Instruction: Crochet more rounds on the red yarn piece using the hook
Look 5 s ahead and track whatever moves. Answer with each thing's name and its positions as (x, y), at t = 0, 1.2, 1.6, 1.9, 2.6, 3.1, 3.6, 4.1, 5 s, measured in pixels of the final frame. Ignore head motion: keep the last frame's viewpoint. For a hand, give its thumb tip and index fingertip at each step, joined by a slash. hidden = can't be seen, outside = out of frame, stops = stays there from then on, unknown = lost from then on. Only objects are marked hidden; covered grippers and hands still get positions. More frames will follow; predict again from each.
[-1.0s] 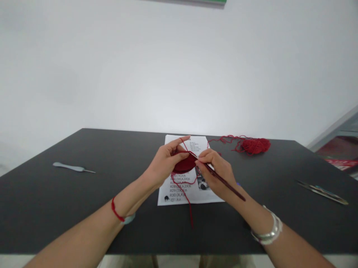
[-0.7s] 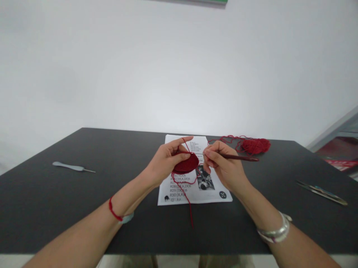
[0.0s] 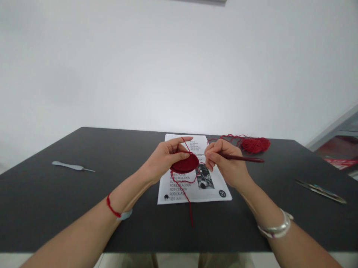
red crocheted piece: (185, 164) (182, 164) (178, 172) (176, 178) (185, 162) (184, 160) (185, 160) (186, 167) (185, 158)
crochet hook with dark red handle: (232, 157) (228, 161) (230, 158) (229, 159) (227, 155) (222, 173) (222, 175) (218, 184) (227, 172)
left hand: (193, 156)/(195, 140) (189, 155)/(192, 140) (187, 163)/(194, 151) (187, 169)/(196, 158) (192, 154)/(193, 141) (193, 152)/(193, 140) (194, 152)/(192, 139) (199, 156)/(198, 142) (190, 152)/(193, 135)
right hand: (205, 155)/(213, 160) (202, 155)/(208, 157) (206, 161)/(214, 160) (209, 163)/(215, 162) (205, 151)/(212, 156) (199, 160)/(201, 164) (200, 160)/(202, 165) (198, 164)/(196, 170) (202, 158)/(205, 163)

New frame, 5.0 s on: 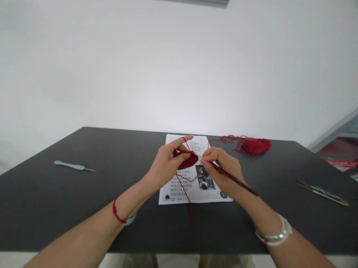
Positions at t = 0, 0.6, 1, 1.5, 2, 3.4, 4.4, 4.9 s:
red crocheted piece: (186, 160) (188, 164) (189, 170) (184, 167) (178, 177) (185, 164) (165, 167) (169, 164)
crochet hook with dark red handle: (228, 175) (232, 158) (217, 184) (230, 161) (231, 162) (228, 166) (191, 174) (184, 165)
left hand: (191, 154)/(195, 137) (195, 156)/(196, 139) (202, 158)/(198, 140) (191, 158)/(195, 143) (187, 168)/(197, 155) (193, 156)/(192, 140) (176, 159)/(176, 154) (178, 155)/(178, 149)
right hand: (203, 161)/(206, 165) (208, 153)/(218, 160) (199, 162)/(201, 167) (205, 158)/(213, 158) (208, 166)/(214, 164) (202, 157)/(207, 161) (177, 166)/(166, 151) outside

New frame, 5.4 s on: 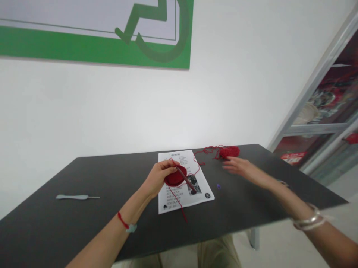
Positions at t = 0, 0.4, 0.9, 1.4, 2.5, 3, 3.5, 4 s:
red crocheted piece: (175, 176) (179, 171) (176, 159) (180, 162) (184, 158) (182, 160) (178, 164) (175, 167)
crochet hook with dark red handle: (185, 178) (195, 176) (190, 164) (195, 166) (204, 161) (204, 157) (201, 160) (199, 163)
left hand: (181, 171)/(179, 167) (184, 165)/(183, 163) (180, 153)/(181, 152) (186, 155)/(185, 146) (187, 152)/(183, 144) (183, 155)/(183, 146) (179, 161)/(180, 161) (176, 162)/(178, 161)
right hand: (239, 159)/(228, 154) (191, 178)/(195, 178) (186, 170)/(187, 143) (186, 158)/(185, 161) (191, 157)/(193, 158) (193, 155)/(196, 159) (188, 159)/(192, 162) (186, 162)/(189, 164)

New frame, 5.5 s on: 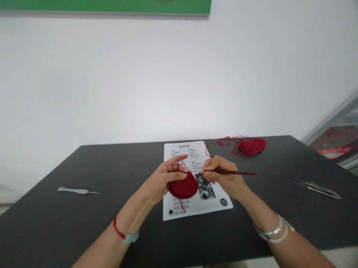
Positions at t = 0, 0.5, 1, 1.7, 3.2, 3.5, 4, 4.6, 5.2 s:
red crocheted piece: (183, 185) (180, 196) (187, 182) (187, 180) (188, 178) (189, 181) (189, 186) (180, 195) (186, 187)
crochet hook with dark red handle: (225, 172) (228, 175) (218, 168) (224, 178) (227, 183) (220, 171) (221, 192) (226, 178) (219, 171)
left hand: (190, 176)/(189, 157) (188, 187)/(196, 170) (195, 174)/(189, 154) (192, 171)/(184, 153) (188, 172)/(188, 152) (192, 173)/(189, 153) (195, 176)/(191, 157) (187, 185)/(194, 167) (192, 177)/(192, 161)
right hand: (204, 175)/(210, 175) (209, 186)/(215, 180) (203, 167)/(207, 170) (201, 175)/(206, 177) (203, 178)/(207, 182) (203, 172)/(210, 174) (199, 180)/(201, 184) (205, 184)/(212, 183) (203, 174)/(209, 175)

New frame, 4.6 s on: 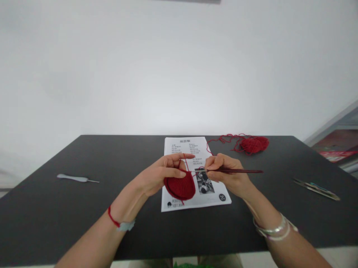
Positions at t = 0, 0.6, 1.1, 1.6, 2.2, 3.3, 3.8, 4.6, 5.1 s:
red crocheted piece: (180, 185) (187, 178) (188, 176) (190, 173) (190, 173) (188, 179) (181, 184) (188, 175) (187, 175)
crochet hook with dark red handle: (229, 170) (222, 163) (229, 171) (219, 194) (214, 195) (211, 199) (230, 172) (226, 166) (231, 176)
left hand: (188, 176)/(195, 158) (193, 168)/(193, 152) (195, 168)/(194, 153) (197, 166)/(192, 152) (195, 165)/(191, 147) (199, 169)/(196, 151) (189, 176)/(196, 158) (195, 169)/(195, 153) (194, 167)/(194, 154)
right hand: (207, 175)/(214, 174) (205, 166)/(211, 167) (205, 169)/(212, 171) (200, 176)/(200, 184) (198, 177)/(198, 187) (197, 180)/(195, 186) (207, 175)/(213, 175) (205, 164)/(210, 166) (205, 171)/(211, 173)

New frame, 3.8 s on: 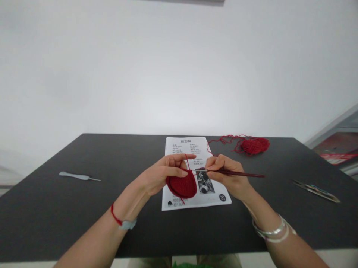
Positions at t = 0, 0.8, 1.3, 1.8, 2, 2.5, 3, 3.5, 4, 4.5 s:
red crocheted piece: (182, 184) (188, 175) (188, 175) (188, 172) (189, 174) (189, 171) (189, 174) (191, 177) (185, 177) (181, 189)
crochet hook with dark red handle: (230, 173) (226, 167) (232, 177) (226, 186) (212, 194) (220, 193) (232, 180) (225, 179) (229, 177) (230, 171)
left hand: (190, 176)/(196, 158) (195, 169)/(196, 153) (194, 167)/(195, 154) (193, 165)/(192, 152) (197, 169)/(195, 153) (191, 164)/(192, 147) (192, 167)/(195, 149) (199, 169)/(196, 149) (190, 166)/(193, 149) (190, 178)/(199, 162)
right hand: (207, 175)/(213, 175) (205, 164)/(211, 167) (205, 171)/(212, 174) (201, 173)/(205, 177) (198, 176)/(195, 183) (200, 177)/(201, 184) (205, 172)/(211, 177) (201, 169)/(206, 173) (204, 170)/(210, 174) (210, 175)/(217, 175)

